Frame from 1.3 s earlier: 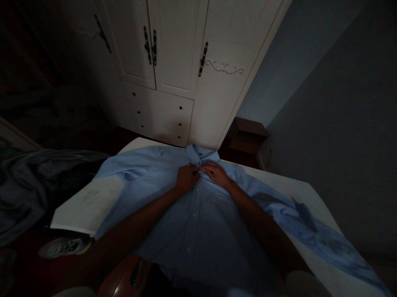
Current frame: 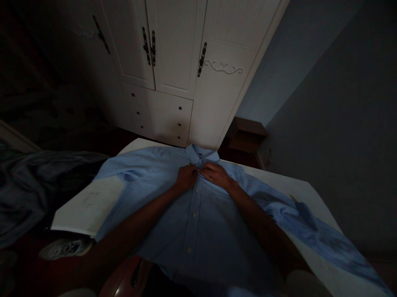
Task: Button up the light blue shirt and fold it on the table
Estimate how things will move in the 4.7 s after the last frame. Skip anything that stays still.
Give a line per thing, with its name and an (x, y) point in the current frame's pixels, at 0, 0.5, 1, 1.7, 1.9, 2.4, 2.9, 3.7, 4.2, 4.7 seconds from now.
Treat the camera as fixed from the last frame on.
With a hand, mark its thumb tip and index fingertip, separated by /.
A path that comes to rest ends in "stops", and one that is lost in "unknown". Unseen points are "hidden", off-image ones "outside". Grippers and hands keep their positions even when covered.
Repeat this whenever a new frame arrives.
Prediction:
left hand: (197, 171)/(199, 173) (196, 169)/(199, 172) (197, 169)/(201, 172) (197, 170)/(201, 163) (197, 170)/(199, 162) (195, 169)/(195, 165) (195, 170)/(196, 164) (197, 162)/(201, 160) (198, 159)/(202, 157) (199, 161)/(201, 162)
right hand: (201, 174)/(200, 174) (202, 174)/(200, 174) (201, 173)/(202, 173) (202, 173)/(201, 173) (202, 173)/(201, 173) (202, 173)/(201, 174) (200, 171)/(203, 174) (206, 164)/(202, 162) stops

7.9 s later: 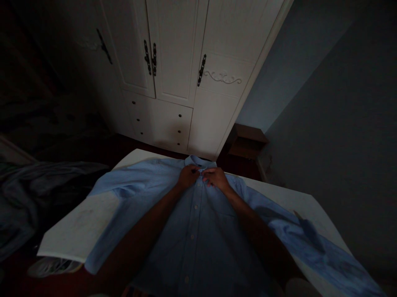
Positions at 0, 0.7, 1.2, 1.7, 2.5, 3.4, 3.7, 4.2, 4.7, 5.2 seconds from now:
left hand: (199, 172)/(201, 171) (199, 172)/(201, 172) (201, 172)/(202, 172) (200, 170)/(202, 172) (198, 170)/(200, 172) (196, 171)/(198, 167) (193, 169)/(194, 168) (191, 167)/(193, 157) (189, 164)/(189, 156) (188, 154)/(189, 153)

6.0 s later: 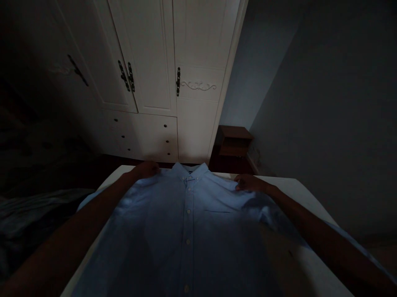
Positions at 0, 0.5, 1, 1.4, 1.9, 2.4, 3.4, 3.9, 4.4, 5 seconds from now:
light blue button-up shirt: (188, 236) (187, 237) (184, 233) (188, 243) (188, 241) (197, 242) (194, 238) (194, 237) stops
left hand: (160, 172)/(157, 174) (152, 166)/(151, 170) unknown
right hand: (236, 188)/(235, 186) (260, 185)/(262, 189) (288, 197)/(295, 201) (299, 198)/(299, 203) (332, 223)/(340, 230) unknown

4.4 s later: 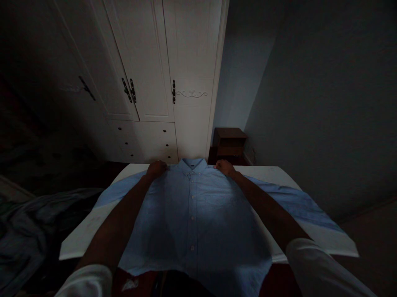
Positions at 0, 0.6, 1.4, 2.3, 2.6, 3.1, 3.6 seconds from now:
light blue button-up shirt: (194, 215) (193, 215) (193, 215) (194, 226) (194, 226) (194, 226) (189, 217)
left hand: (167, 166)/(167, 167) (174, 162)/(173, 162) (185, 177)/(181, 168) (165, 212)/(164, 197) (155, 224)/(158, 208) (178, 220)/(175, 197) (224, 218)/(220, 198)
right hand: (215, 166)/(216, 167) (214, 164)/(213, 161) (203, 177)/(204, 166) (219, 214)/(215, 195) (241, 234)/(233, 216) (253, 233)/(245, 211) (298, 198)/(291, 189)

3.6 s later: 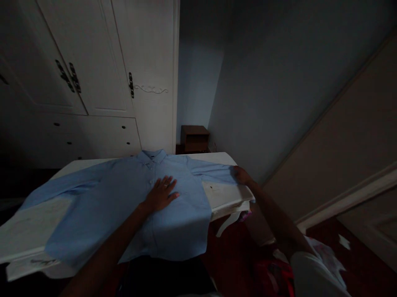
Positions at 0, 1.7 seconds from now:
right hand: (234, 172)/(231, 167) (217, 161)/(218, 163)

